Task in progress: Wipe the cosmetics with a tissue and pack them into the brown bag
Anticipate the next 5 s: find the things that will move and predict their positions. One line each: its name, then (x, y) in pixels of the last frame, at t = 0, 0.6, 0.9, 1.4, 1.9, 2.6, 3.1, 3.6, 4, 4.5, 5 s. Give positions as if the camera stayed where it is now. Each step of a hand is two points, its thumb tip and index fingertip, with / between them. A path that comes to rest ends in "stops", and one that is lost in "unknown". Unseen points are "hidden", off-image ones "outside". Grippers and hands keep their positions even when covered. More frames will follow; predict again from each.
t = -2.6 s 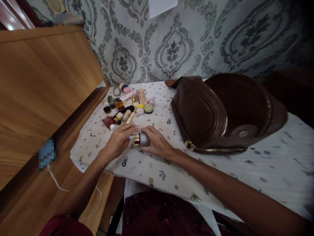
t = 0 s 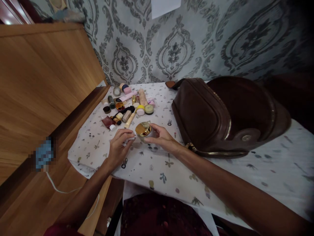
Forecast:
frosted jar with gold lid: (145, 131) (142, 139) (141, 141) (142, 138) (142, 141) (143, 135) (145, 135) (144, 138) (149, 137) stops
white tissue: (132, 138) (127, 133) (131, 133) (130, 139) (134, 135) (142, 139) (131, 132) (134, 136) (142, 137) (138, 136) (144, 137)
left hand: (134, 138)/(135, 137) (131, 131)/(133, 130) (135, 132)/(138, 131) (132, 140)/(135, 139) (137, 135)/(141, 133) (139, 145)/(145, 143) (135, 132)/(136, 128) (137, 136)/(140, 133) (139, 142)/(145, 140) (140, 137)/(144, 135) (144, 140)/(150, 137)
right hand: (144, 139)/(142, 127) (141, 150)/(137, 131) (141, 152)/(137, 133) (141, 149)/(138, 131) (140, 152)/(137, 133) (140, 146)/(140, 131) (143, 146)/(140, 129) (141, 145)/(140, 130) (149, 145)/(147, 130) (153, 145)/(148, 129) (152, 143)/(150, 127)

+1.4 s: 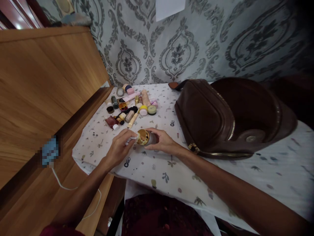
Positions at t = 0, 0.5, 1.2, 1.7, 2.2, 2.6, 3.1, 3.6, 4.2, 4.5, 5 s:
frosted jar with gold lid: (145, 138) (145, 141) (146, 135) (148, 134) (147, 137) (152, 137) stops
white tissue: (133, 138) (137, 135) (145, 138) (134, 131) (137, 135) (145, 136) (141, 135) (147, 137) (143, 131) stops
left hand: (136, 139)/(138, 138) (141, 134)/(144, 133) (142, 144)/(148, 142) (138, 131)/(139, 128) (140, 135)/(143, 133) (142, 141)/(148, 139) (144, 136)/(148, 134) (148, 139)/(153, 136) (147, 132)/(150, 129) stops
right hand: (144, 148)/(141, 131) (143, 151)/(140, 133) (143, 146)/(143, 130) (146, 146)/(143, 129) (144, 145)/(143, 130) (152, 144)/(150, 130) (156, 144)/(151, 129) (155, 143)/(153, 127) (156, 143)/(152, 130) (156, 140)/(152, 132) (157, 141)/(152, 127)

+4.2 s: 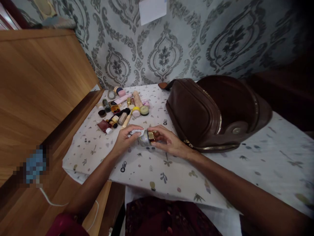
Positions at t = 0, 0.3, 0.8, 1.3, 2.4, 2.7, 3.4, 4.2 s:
white tissue: (137, 132) (138, 135) (138, 133) (137, 134) (136, 134) (138, 136) (137, 135) (147, 135)
left hand: (141, 133)/(144, 130) (142, 136)/(146, 132) (141, 135)/(145, 131) (141, 135)/(145, 132) (141, 136)/(145, 132) (142, 137)/(146, 134) (141, 137)/(145, 133) (145, 143)/(151, 140)
right hand: (151, 144)/(146, 131) (150, 141)/(146, 133) (151, 142)/(146, 128) (151, 143)/(146, 129) (151, 142)/(146, 128) (150, 139)/(147, 134) (151, 143)/(146, 129) (150, 135)/(149, 133)

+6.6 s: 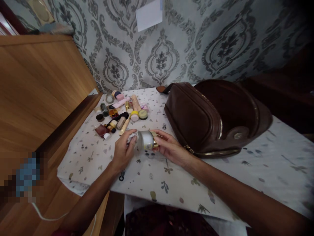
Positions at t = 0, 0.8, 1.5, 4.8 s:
frosted jar with gold lid: (147, 140) (152, 141) (231, 88) hidden
white tissue: (132, 138) (132, 151) (139, 149) (140, 151)
left hand: (135, 138)/(137, 132) (139, 137)/(135, 136) (144, 141)/(139, 137) (144, 142)/(144, 142)
right hand: (154, 138)/(149, 133) (156, 153)/(148, 132) (234, 93)/(235, 83) (201, 100)/(197, 104)

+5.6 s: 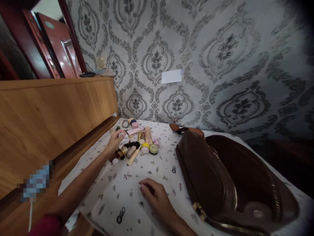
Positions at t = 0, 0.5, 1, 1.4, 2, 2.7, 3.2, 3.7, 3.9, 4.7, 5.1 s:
frosted jar with gold lid: (126, 124) (127, 123) (130, 120) (144, 173) (144, 190) (144, 191) (145, 190) (145, 192) (146, 192) (147, 196) (143, 194)
white tissue: (123, 135) (127, 147) (132, 162) (138, 178) (128, 192) (127, 187) (131, 190) (130, 190) (138, 189) (145, 197) (132, 182)
left hand: (125, 134)/(126, 133) (130, 120)/(124, 121) (133, 122)/(130, 121) (146, 181)/(144, 165) (133, 190)/(136, 179) (125, 186)/(130, 183) (137, 194)/(132, 184) (130, 192)/(136, 184) (133, 194)/(140, 188) (136, 199)/(148, 196) (132, 185)/(138, 181)

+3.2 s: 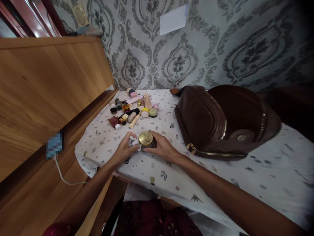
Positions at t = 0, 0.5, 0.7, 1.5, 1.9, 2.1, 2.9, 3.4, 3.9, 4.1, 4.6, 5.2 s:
white tissue: (134, 142) (134, 141) (140, 139) (147, 143) (135, 136) (133, 138) (145, 150) (142, 145) (137, 143) (144, 148) (133, 143) (136, 140)
left hand: (140, 144)/(135, 138) (133, 142)/(138, 136) (136, 143)/(142, 137) (139, 144)/(149, 142) (134, 137)/(140, 134) (134, 139)/(137, 135) (145, 151)/(151, 146) (141, 148)/(147, 143) (135, 145)/(141, 139) (139, 151)/(148, 145) (136, 145)/(138, 140) (137, 142)/(142, 138)

